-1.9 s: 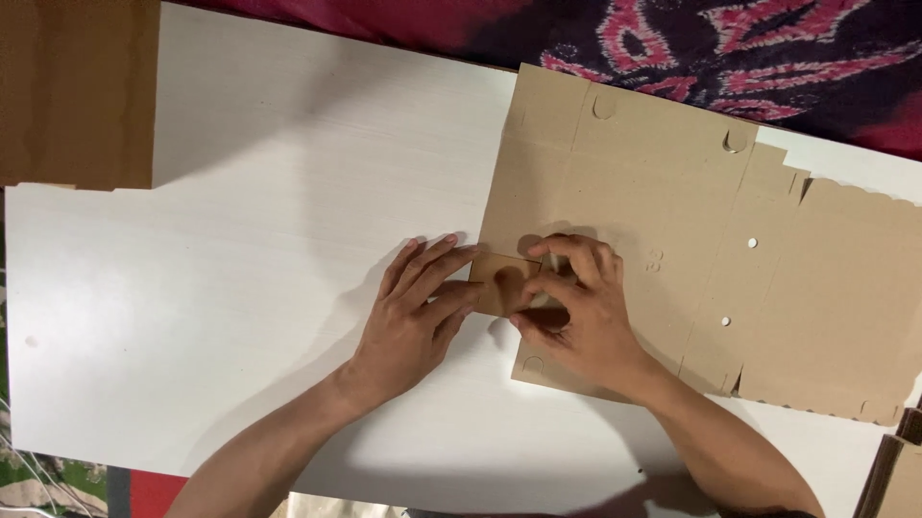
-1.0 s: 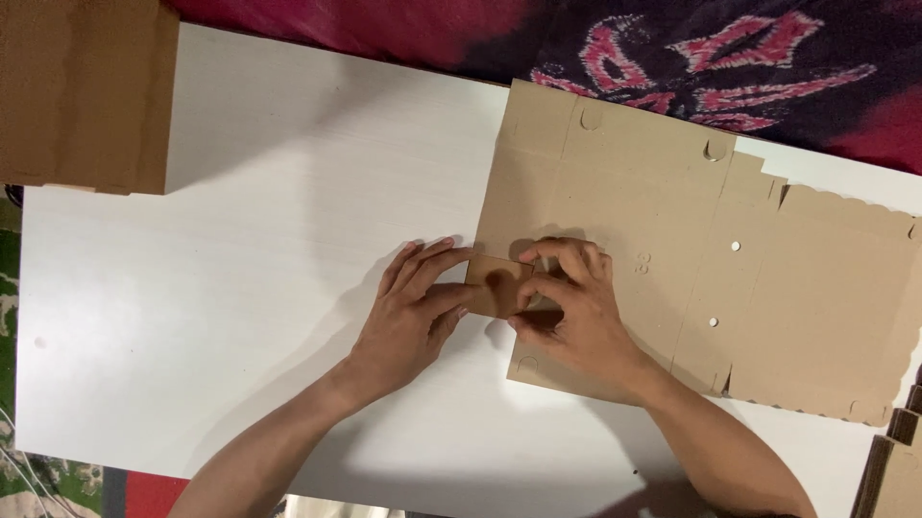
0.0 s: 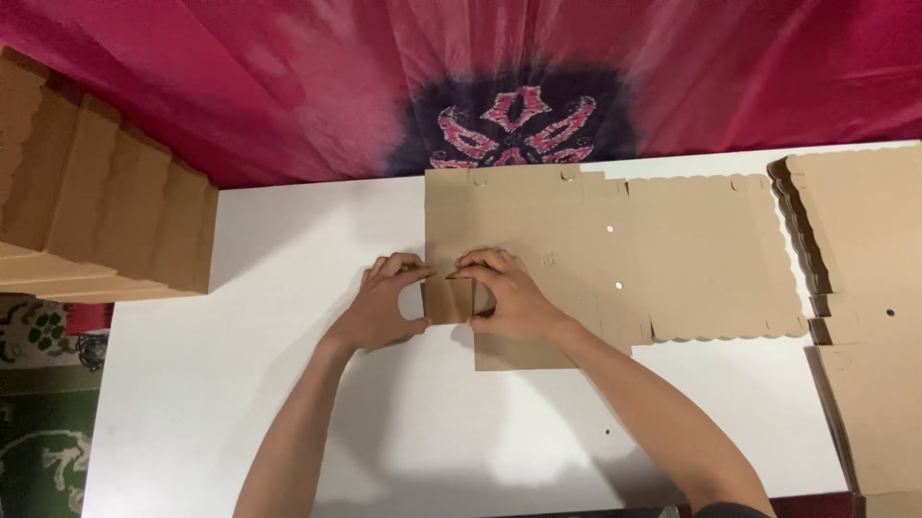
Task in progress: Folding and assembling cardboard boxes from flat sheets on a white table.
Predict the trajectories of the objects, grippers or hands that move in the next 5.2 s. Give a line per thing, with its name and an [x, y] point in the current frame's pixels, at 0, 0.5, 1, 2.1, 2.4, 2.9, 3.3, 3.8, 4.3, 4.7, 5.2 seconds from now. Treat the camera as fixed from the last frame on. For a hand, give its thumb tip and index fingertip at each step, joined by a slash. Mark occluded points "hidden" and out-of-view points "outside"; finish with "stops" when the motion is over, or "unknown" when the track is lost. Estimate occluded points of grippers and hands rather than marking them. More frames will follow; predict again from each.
flat die-cut cardboard box blank: [594, 258] [599, 265] [601, 263] [593, 249] [591, 244] [583, 236] [585, 243] [591, 240] stops
left hand: [430, 326]/[435, 276] [433, 332]/[436, 284] [437, 332]/[439, 281] [433, 319]/[435, 276] [430, 313]/[430, 280] [444, 328]/[436, 279] [442, 339]/[441, 296] [492, 337]/[490, 299] [538, 369]/[539, 313] [528, 365]/[524, 310] [521, 341]/[515, 311]
right hand: [468, 322]/[458, 277] [467, 324]/[459, 280] [467, 323]/[459, 280] [471, 318]/[456, 277] [470, 316]/[455, 282] [461, 371]/[451, 334] [466, 377]/[465, 358] [538, 308]/[530, 299] [580, 371]/[583, 322] [586, 360]/[587, 328] [589, 325]/[591, 314]

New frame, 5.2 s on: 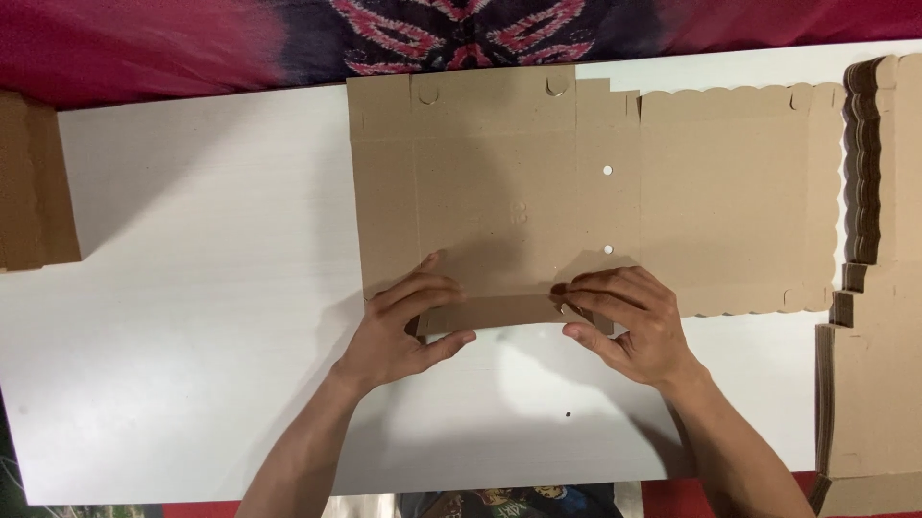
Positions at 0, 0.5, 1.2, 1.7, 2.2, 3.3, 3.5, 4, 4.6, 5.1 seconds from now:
left hand: [472, 335]/[466, 299] [462, 293]/[449, 280] [468, 280]/[466, 264] [429, 292]/[458, 276] [479, 287]/[460, 286] [425, 291]/[416, 292] [421, 297]/[413, 294] [462, 295]/[438, 292] [451, 297]/[430, 288] [418, 299]/[416, 288]
right hand: [558, 322]/[563, 303] [574, 274]/[567, 291] [553, 262]/[555, 250] [570, 284]/[553, 262] [525, 287]/[546, 282] [573, 290]/[547, 246] [568, 289]/[546, 246] [520, 286]/[541, 242] [534, 290]/[542, 236] [569, 291]/[553, 240]

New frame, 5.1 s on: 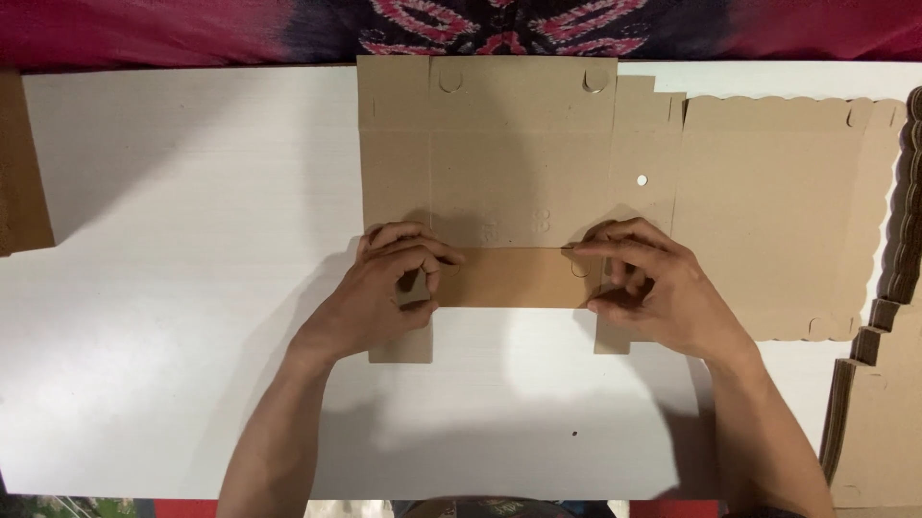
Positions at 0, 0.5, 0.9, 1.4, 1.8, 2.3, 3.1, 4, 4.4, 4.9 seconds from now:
flat die-cut cardboard box blank: [608, 222] [607, 221] [605, 220] [610, 219] [611, 228] [608, 234] [599, 226] [523, 240] [532, 242] [537, 247]
left hand: [429, 307]/[429, 298] [495, 299]/[460, 277] [465, 303]/[448, 287] [439, 303]/[438, 269] [441, 321]/[444, 279] [442, 366]/[443, 355] [660, 380]/[677, 298] [572, 379]/[572, 302] [570, 396]/[581, 313] [572, 389]/[590, 313]
right hand: [593, 309]/[579, 254] [519, 305]/[563, 254] [551, 300]/[569, 253] [586, 302]/[585, 238] [606, 320]/[599, 281] [582, 379]/[575, 361] [724, 307]/[759, 268] [572, 355]/[586, 313] [577, 363]/[594, 319] [585, 367]/[595, 320]

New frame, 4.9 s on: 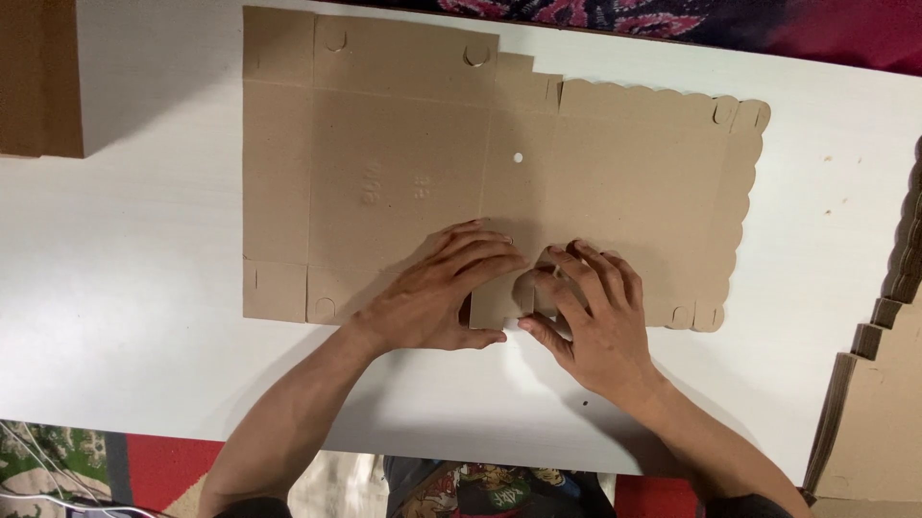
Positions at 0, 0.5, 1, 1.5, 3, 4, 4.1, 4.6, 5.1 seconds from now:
left hand: [502, 339]/[524, 263] [507, 328]/[519, 269] [499, 291]/[504, 252] [502, 288]/[498, 281] [482, 285]/[490, 271] [500, 286]/[493, 267] [497, 287]/[493, 266] [477, 289]/[493, 272] [491, 288]/[496, 269]
right hand: [519, 320]/[532, 275] [525, 312]/[538, 281] [538, 288]/[554, 279] [533, 294]/[530, 284] [524, 291]/[534, 268] [514, 291]/[541, 267] [512, 292]/[541, 268] [536, 293]/[543, 270] [525, 291]/[543, 271]

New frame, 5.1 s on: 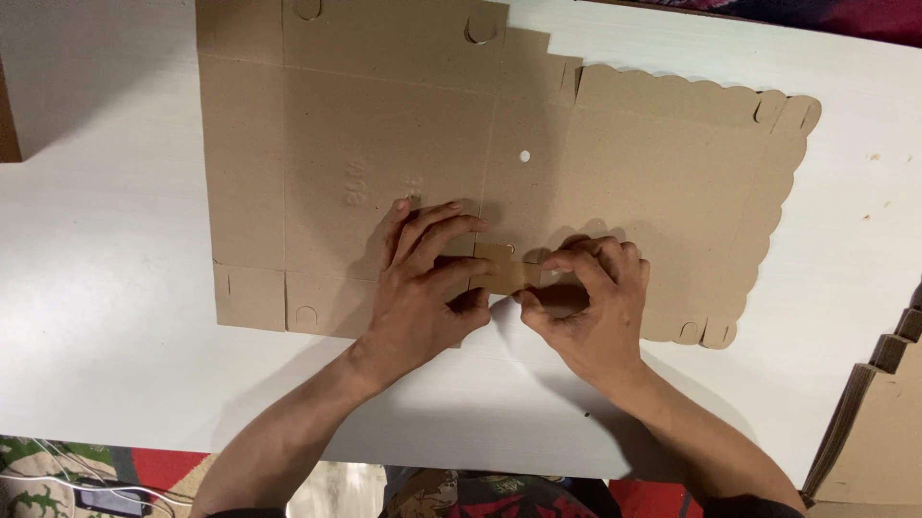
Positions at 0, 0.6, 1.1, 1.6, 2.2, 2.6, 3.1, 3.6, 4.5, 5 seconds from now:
left hand: [487, 289]/[493, 270] [486, 290]/[488, 271] [468, 287]/[491, 273] [489, 287]/[488, 269] [474, 287]/[486, 272] [470, 289]/[492, 273] [495, 285]/[488, 268] [478, 287]/[485, 274] [482, 285]/[483, 273] [465, 285]/[479, 256]
right hand: [524, 293]/[544, 272] [512, 294]/[544, 272] [531, 295]/[538, 270] [510, 295]/[539, 267] [517, 294]/[540, 269] [533, 294]/[540, 269] [505, 293]/[542, 265] [521, 293]/[542, 268] [518, 293]/[543, 269] [528, 295]/[534, 263]

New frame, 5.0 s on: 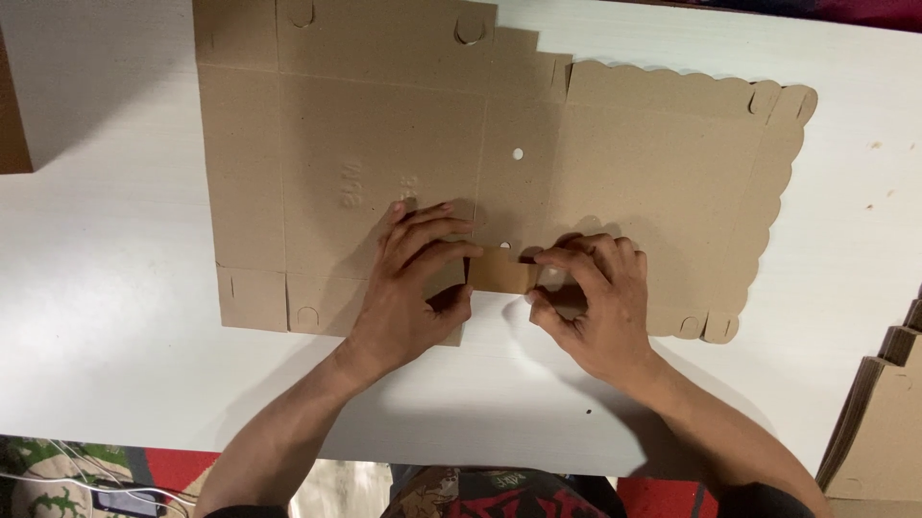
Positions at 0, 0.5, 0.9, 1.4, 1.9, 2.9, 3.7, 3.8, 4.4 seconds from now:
flat die-cut cardboard box blank: [477, 197] [477, 198] [475, 197] [449, 195] [419, 190] stops
left hand: [466, 283]/[479, 253] [501, 330]/[479, 307] [486, 348]/[482, 313] [556, 345]/[564, 296] [523, 321]/[517, 276] [563, 280]/[522, 249] [500, 285]/[517, 265] [496, 285]/[516, 267] [547, 290]/[508, 271]
right hand: [529, 291]/[534, 259] [524, 320]/[531, 321] [515, 312]/[527, 321] [648, 309]/[661, 296] [618, 330]/[627, 312] [566, 285]/[607, 258] [653, 297]/[637, 283] [652, 301]/[637, 286] [582, 287]/[624, 292]

